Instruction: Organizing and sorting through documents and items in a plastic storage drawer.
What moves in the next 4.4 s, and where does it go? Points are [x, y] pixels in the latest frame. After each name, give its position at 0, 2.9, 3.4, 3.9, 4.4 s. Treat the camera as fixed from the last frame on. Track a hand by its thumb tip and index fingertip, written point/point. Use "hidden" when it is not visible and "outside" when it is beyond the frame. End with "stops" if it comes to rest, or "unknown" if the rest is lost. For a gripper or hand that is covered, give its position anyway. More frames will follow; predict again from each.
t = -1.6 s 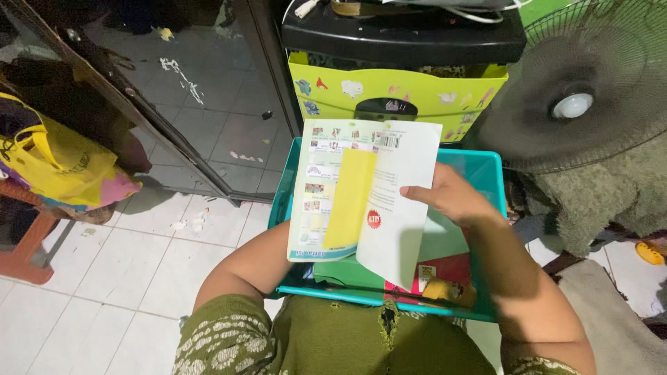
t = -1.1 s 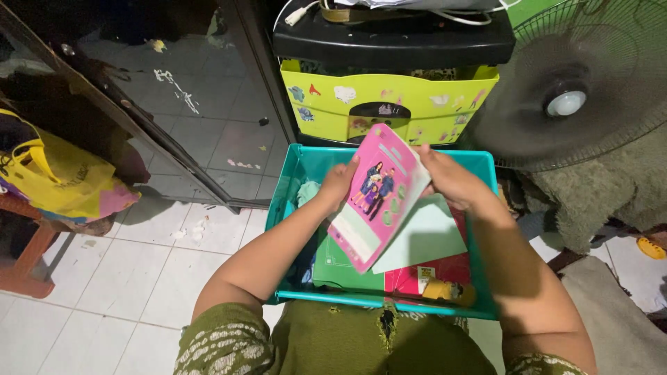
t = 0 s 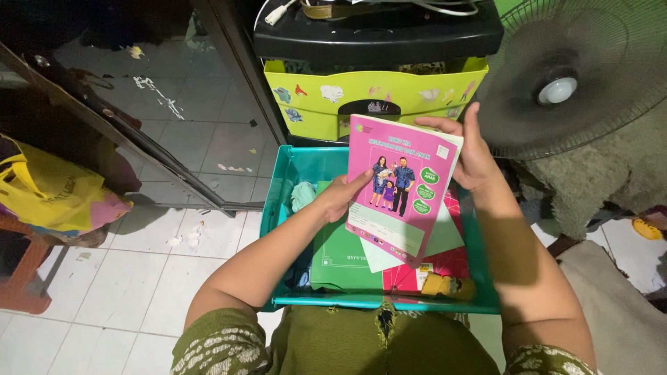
pale green report booklet: [438, 235] [406, 237] [368, 200] [362, 188] [355, 184]
red notebook with line pattern: [432, 262] [432, 262] [432, 262] [416, 250] [419, 251]
left hand: [369, 173]/[378, 178] [373, 241]/[371, 216] [353, 182]/[351, 175] [338, 187]/[337, 179] [330, 173]/[330, 169]
right hand: [472, 107]/[416, 124] [349, 48]/[339, 57] [386, 180]/[402, 173] [422, 221]/[428, 200] [436, 211]/[437, 189]

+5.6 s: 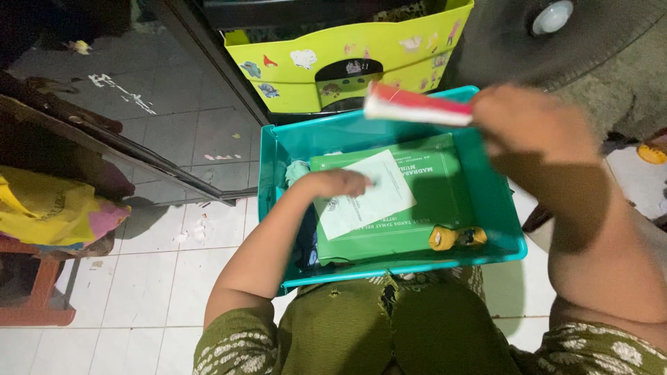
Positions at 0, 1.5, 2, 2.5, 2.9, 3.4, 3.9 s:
pale green report booklet: [365, 195] [344, 252] stops
red notebook with line pattern: [419, 107] [389, 173] [382, 172] [383, 156] [368, 158] [381, 158] [390, 146]
left hand: [366, 191]/[368, 191] [347, 118]/[347, 115] [320, 115]/[369, 123] [321, 104]/[363, 104] [346, 115]/[378, 126] [353, 131]/[373, 131] [352, 129]/[371, 133]
right hand: [495, 134]/[488, 122] [423, 161]/[407, 153] [416, 162]/[393, 158] [425, 140]/[402, 142] [444, 132]/[424, 128] [444, 146]/[426, 137] [447, 131]/[477, 84]

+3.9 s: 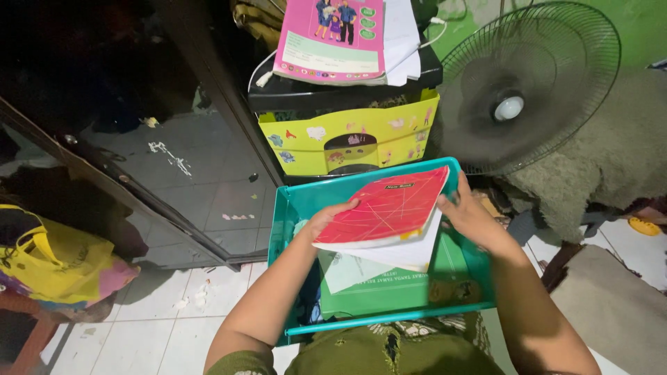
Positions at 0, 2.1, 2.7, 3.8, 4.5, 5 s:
pale green report booklet: [356, 269] [358, 275] [355, 261] [316, 212] [313, 220] [342, 239]
green folder of certificates: [401, 283] [401, 283] [381, 289] [366, 203] [355, 224] [357, 246]
left hand: [354, 200]/[371, 204] [360, 277]/[353, 254] [359, 254]/[345, 232] [255, 198]/[246, 180] [298, 201]/[312, 199] [317, 253]/[330, 221]
right hand: [432, 202]/[454, 167] [378, 156]/[392, 139] [390, 265]/[383, 234] [392, 214]/[407, 202] [375, 220]/[378, 207] [429, 251]/[415, 241]

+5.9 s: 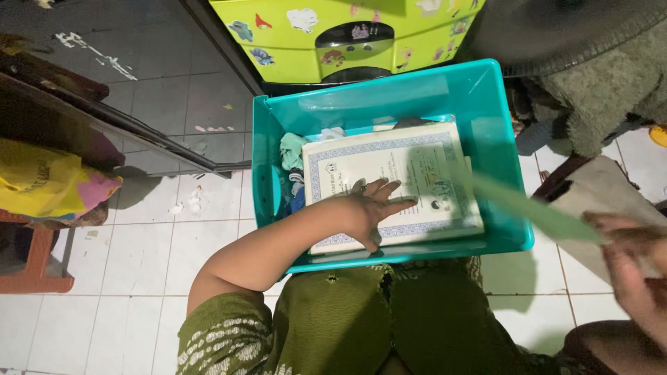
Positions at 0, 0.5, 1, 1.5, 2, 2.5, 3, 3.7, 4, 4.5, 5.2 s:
pale green report booklet: [526, 206] [509, 171] [503, 175] [546, 144] [557, 125] [453, 154] [405, 214] hidden hidden hidden hidden
green folder of certificates: [391, 187] [388, 181] [390, 183] [396, 188] [384, 216] [383, 224] [385, 228] [379, 223] [384, 227] stops
left hand: [370, 253]/[415, 202] [369, 241]/[406, 204] [351, 152]/[337, 129] [358, 186]/[355, 159] [315, 268]/[350, 250] [317, 272]/[352, 258] [322, 274]/[353, 263] [331, 252]/[303, 233] [311, 243]/[308, 242] [315, 256]/[315, 222] [316, 260]/[313, 222]
right hand: [568, 321]/[583, 247] [583, 212]/[590, 206] [580, 207]/[594, 200] [629, 188]/[641, 186] [652, 177]/[651, 173] [538, 158]/[563, 152] [506, 203]/[500, 194] [464, 251]/[420, 219] [433, 254]/[398, 240] [407, 238]/[394, 210] [432, 249]/[408, 224]

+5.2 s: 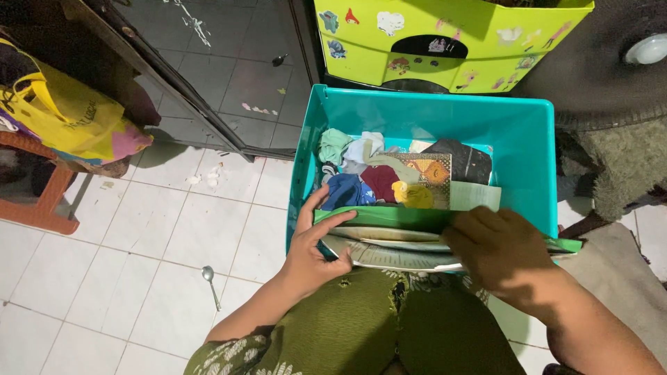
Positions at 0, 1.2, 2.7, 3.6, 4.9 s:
green folder of certificates: [412, 237] [385, 144] [435, 158] [430, 157] [396, 147]
left hand: [347, 253]/[354, 215] [436, 192]/[430, 142] [399, 189]/[399, 175] [396, 194]/[396, 180] [414, 180]/[408, 146]
right hand: [465, 266]/[445, 237] [444, 205]/[445, 199] [501, 166]/[505, 174] [494, 172]/[500, 179] [425, 215]/[422, 195]

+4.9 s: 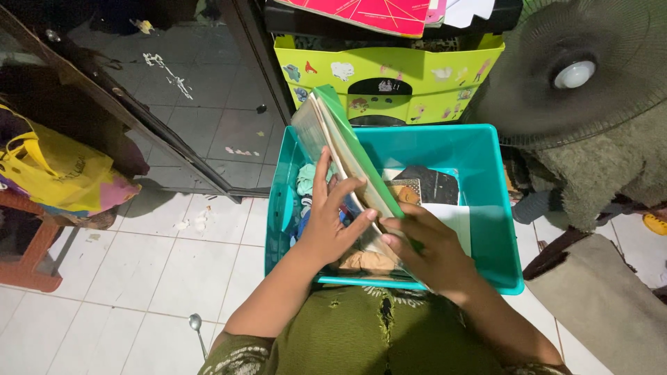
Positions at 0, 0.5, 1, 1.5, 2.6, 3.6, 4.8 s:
green folder of certificates: [354, 182] [354, 179] [359, 180] [365, 187] [372, 194] [380, 184] [377, 188]
left hand: [373, 210]/[364, 180] [370, 210]/[363, 179] [350, 212]/[363, 193] [345, 223]/[343, 219] [345, 241]/[343, 232] [356, 229]/[354, 221] [348, 235]/[345, 228]
right hand: [387, 241]/[383, 223] [391, 230]/[382, 220] [393, 223]/[391, 205] [405, 206]/[410, 195] [414, 206]/[426, 209] [419, 205]/[433, 207] [419, 204]/[432, 206]

